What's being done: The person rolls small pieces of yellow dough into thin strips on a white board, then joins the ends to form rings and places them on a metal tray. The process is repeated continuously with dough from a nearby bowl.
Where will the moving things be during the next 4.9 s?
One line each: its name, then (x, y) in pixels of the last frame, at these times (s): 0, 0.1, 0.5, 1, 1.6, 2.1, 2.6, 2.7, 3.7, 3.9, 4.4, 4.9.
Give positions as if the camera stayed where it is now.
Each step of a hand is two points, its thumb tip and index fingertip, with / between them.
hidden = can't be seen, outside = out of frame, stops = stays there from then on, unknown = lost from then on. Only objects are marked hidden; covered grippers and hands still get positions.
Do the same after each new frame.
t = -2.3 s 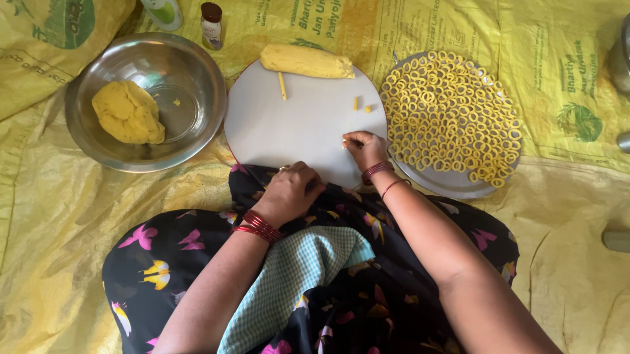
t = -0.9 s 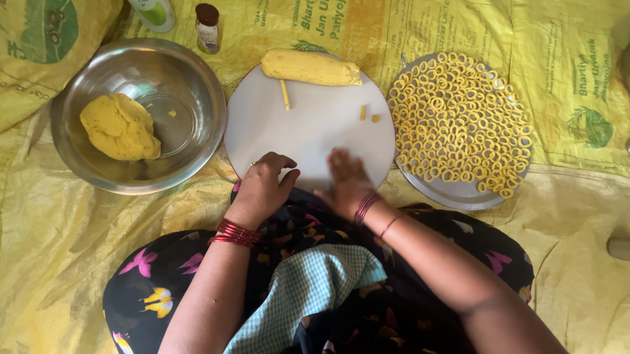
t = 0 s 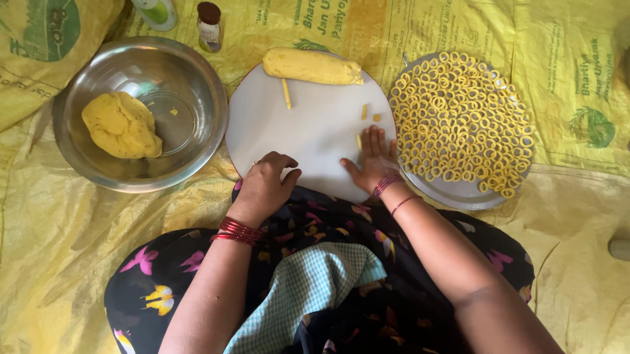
small yellow dough piece: (359, 143) (360, 142) (362, 138) (361, 136) (356, 139) (345, 134) hidden hidden hidden hidden hidden hidden
right hand: (339, 160)/(365, 127) (324, 172)/(346, 134) (342, 156)/(369, 123) (342, 156)/(368, 125) (342, 156)/(366, 124) (333, 166)/(347, 131) (312, 186)/(323, 144) (322, 176)/(336, 137) (322, 177)/(336, 139) (317, 182)/(330, 144) (316, 185)/(327, 146) (336, 164)/(355, 130)

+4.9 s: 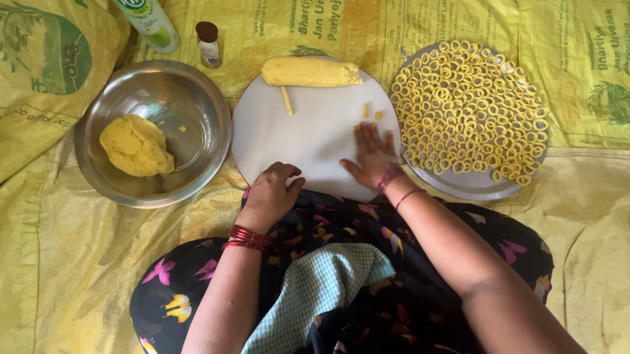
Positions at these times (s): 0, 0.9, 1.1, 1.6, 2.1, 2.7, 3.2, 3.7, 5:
small yellow dough piece: hidden (338, 144) (359, 129) (342, 140) (342, 145) (342, 152) (347, 155) hidden hidden
right hand: (342, 163)/(358, 127) (326, 187)/(337, 148) (346, 161)/(363, 129) (328, 183)/(340, 145) (328, 189)/(335, 155) (354, 157)/(354, 154) (348, 192)/(354, 156) (328, 170)/(336, 136) (322, 166)/(324, 134)

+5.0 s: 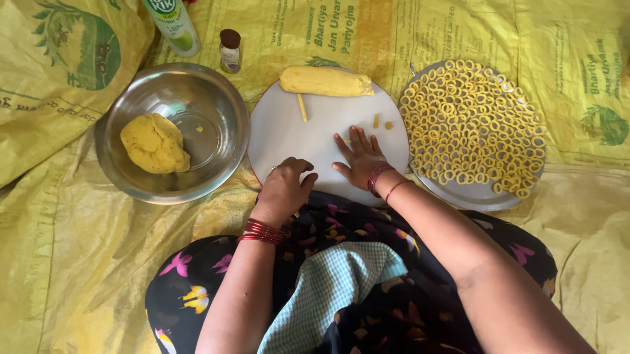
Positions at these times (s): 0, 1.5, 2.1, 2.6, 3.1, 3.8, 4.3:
small yellow dough piece: hidden (361, 151) (348, 161) (356, 162) (352, 151) (357, 162) (361, 169)
right hand: (334, 166)/(336, 136) (336, 187)/(348, 155) (347, 186)/(357, 153) (354, 201)/(366, 166) (346, 176)/(359, 144) (332, 179)/(344, 147) (375, 172)/(372, 162)

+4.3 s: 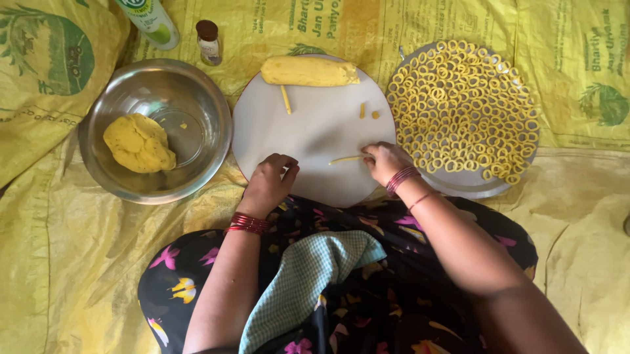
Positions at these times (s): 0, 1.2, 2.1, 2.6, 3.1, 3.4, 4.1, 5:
small yellow dough piece: (349, 158) (324, 155) (321, 159) (321, 164) (317, 165) (317, 170) (312, 169) (325, 175)
left hand: (295, 168)/(294, 163) (315, 171)/(319, 166) (321, 170)/(320, 162) (323, 177)/(319, 166) (312, 173)/(317, 166) (308, 172)/(314, 168) (298, 169)/(315, 167) (306, 165)/(326, 172)
right hand: (363, 161)/(360, 151) (339, 157)/(336, 152) (333, 165)/(335, 157) (348, 166)/(339, 153) (352, 159)/(343, 151) (351, 157)/(343, 153) (347, 159)/(338, 156) (336, 173)/(326, 166)

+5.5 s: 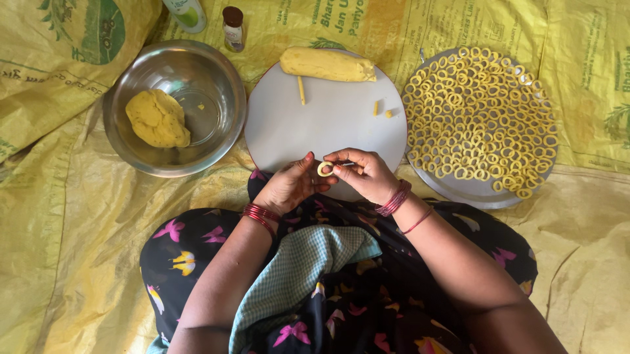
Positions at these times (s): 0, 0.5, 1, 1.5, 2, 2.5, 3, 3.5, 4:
left hand: (309, 156)/(328, 165) (313, 157)/(327, 163) (323, 164)/(327, 162) (325, 165)/(327, 160) (316, 164)/(318, 156) (313, 162)/(315, 155) (352, 181)/(362, 158) (388, 246)/(396, 211) (308, 191)/(304, 172)
right hand: (336, 169)/(326, 161) (334, 169)/(326, 162) (337, 164)/(330, 158) (334, 170)/(331, 153) (448, 163)/(447, 151) (462, 167)/(457, 161) (458, 155)/(458, 151) (455, 153)/(456, 150) (450, 149)/(451, 147)

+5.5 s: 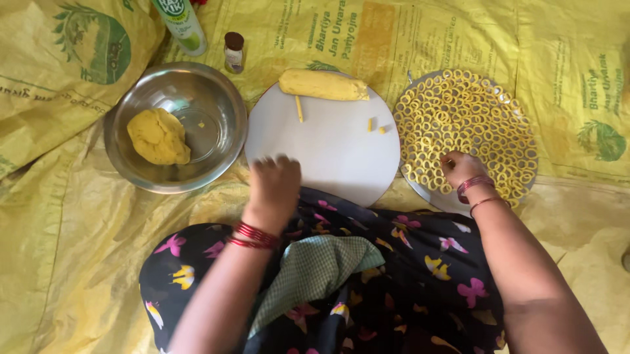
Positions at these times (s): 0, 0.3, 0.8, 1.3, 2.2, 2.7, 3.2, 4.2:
thin yellow dough stick: (299, 109) (299, 109) (293, 108) (330, 146) (333, 144) (328, 145) stops
left hand: (288, 173)/(288, 175) (370, 233)/(371, 220) (303, 208)/(293, 193) (304, 202)/(304, 200) (303, 185)/(300, 180) (283, 168)/(281, 158) (278, 169)/(276, 160) (280, 174)/(277, 165)
right hand: (442, 161)/(445, 161) (411, 158)/(411, 155) (294, 142)/(294, 119) (350, 169)/(343, 157) (323, 166)/(338, 139) (314, 179)/(324, 150) (305, 184)/(315, 151) (323, 160)/(333, 133)

